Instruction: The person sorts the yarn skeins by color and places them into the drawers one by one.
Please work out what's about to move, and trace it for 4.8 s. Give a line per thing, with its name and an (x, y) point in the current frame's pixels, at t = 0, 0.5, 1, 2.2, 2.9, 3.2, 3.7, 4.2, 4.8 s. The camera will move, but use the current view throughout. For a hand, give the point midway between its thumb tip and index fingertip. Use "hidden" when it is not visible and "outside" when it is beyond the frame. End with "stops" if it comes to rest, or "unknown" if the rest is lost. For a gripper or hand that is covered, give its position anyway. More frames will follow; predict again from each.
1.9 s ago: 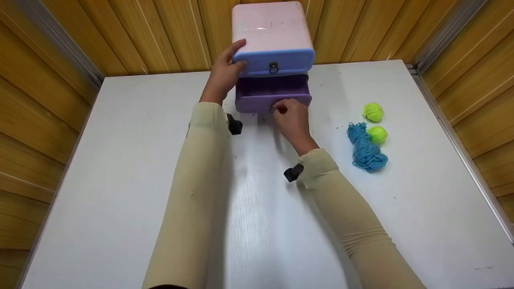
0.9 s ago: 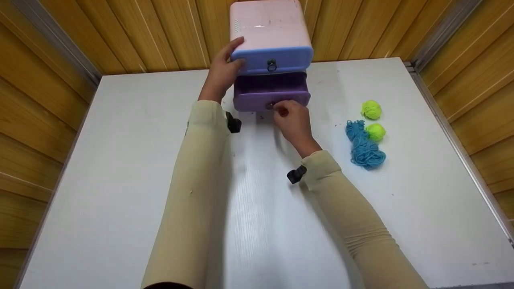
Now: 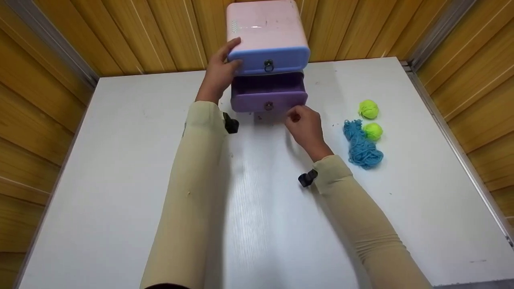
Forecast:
small teal yarn skein: (353, 131) (353, 131) (353, 131) (353, 131) (342, 129) (338, 128) (331, 127) (329, 125) (327, 118)
right hand: (293, 119) (302, 119) (310, 119) (335, 121) (348, 134) (349, 133) (337, 130) (335, 129) (332, 121)

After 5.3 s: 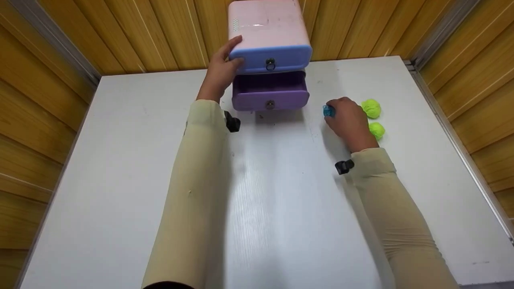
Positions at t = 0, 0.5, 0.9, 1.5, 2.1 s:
small teal yarn skein: (329, 111) (329, 104) (327, 96) (321, 84) (312, 79)
right hand: (332, 114) (331, 105) (329, 97) (322, 85) (311, 81)

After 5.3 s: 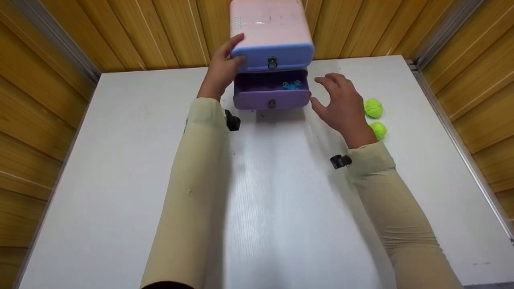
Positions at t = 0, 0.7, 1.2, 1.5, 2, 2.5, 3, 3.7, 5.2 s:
large teal yarn skein: hidden hidden (362, 156) (362, 156) (362, 156) (362, 156) (361, 148) (361, 147) (355, 137)
right hand: (319, 91) (331, 104) (337, 113) (341, 118) (348, 126) (352, 135) (357, 143) (360, 151) (357, 138)

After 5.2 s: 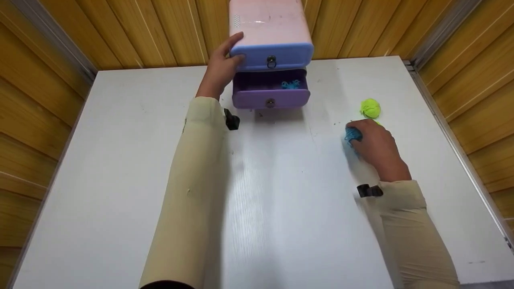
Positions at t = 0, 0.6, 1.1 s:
large teal yarn skein: (353, 136) (350, 125) (344, 114)
right hand: (355, 137) (352, 126) (345, 117)

